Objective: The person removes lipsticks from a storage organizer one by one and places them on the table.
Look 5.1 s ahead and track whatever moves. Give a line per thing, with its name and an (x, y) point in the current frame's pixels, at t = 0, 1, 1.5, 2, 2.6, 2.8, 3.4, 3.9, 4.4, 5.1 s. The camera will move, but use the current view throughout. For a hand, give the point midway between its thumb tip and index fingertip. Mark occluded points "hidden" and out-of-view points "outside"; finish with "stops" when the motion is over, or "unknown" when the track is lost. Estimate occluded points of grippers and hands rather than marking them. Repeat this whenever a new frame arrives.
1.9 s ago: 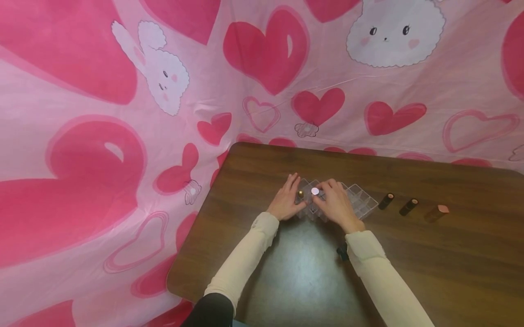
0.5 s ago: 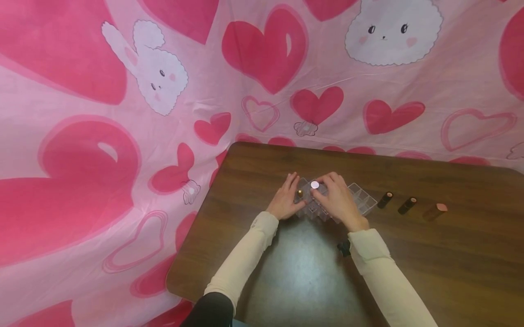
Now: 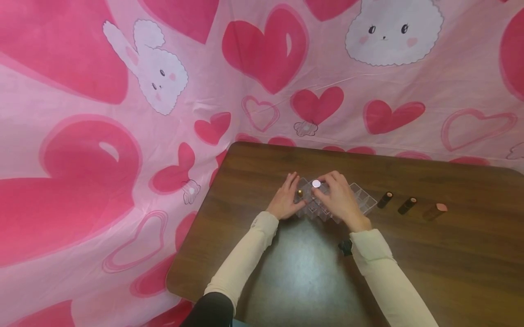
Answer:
round pink-capped lipstick: (314, 188) (323, 187) (334, 189) (349, 190) (365, 194) (369, 195) (381, 199) (388, 204) (390, 209) (388, 216)
right hand: (317, 187) (325, 188) (337, 188) (353, 190) (369, 194) (373, 194) (386, 199) (393, 205) (396, 209) (396, 215)

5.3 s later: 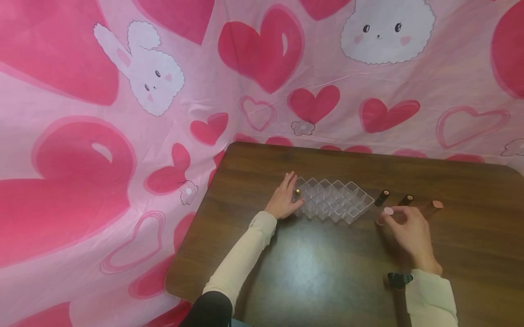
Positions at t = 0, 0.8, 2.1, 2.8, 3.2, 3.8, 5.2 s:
right hand: (392, 214) (392, 216) (391, 218) (391, 208) (370, 202) (327, 194) (298, 194)

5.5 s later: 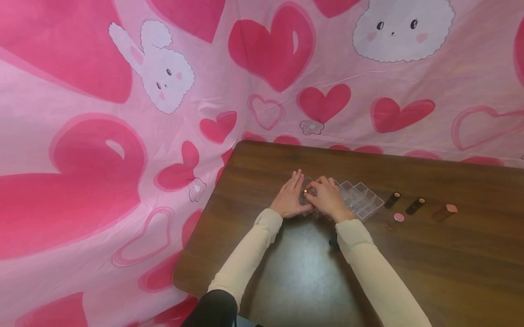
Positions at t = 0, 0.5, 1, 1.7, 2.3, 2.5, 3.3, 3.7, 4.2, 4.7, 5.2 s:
slim gold lipstick: (305, 193) (304, 192) (308, 190) (315, 183) (342, 180) (351, 181) (365, 183) (375, 185) (394, 191) (413, 198) (420, 205)
right hand: (307, 194) (307, 193) (311, 189) (319, 182) (348, 178) (356, 180) (372, 183) (383, 184) (402, 190) (423, 198) (431, 205)

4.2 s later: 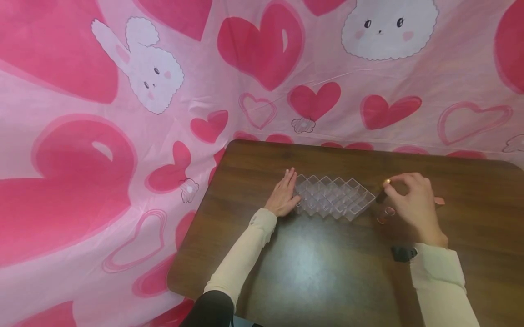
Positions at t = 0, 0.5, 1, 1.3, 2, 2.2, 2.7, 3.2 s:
slim gold lipstick: (384, 186) (403, 193) (410, 199) (413, 205) (412, 215) (411, 217) stops
right hand: (392, 185) (412, 193) (419, 199) (423, 205) (423, 215) (421, 216) stops

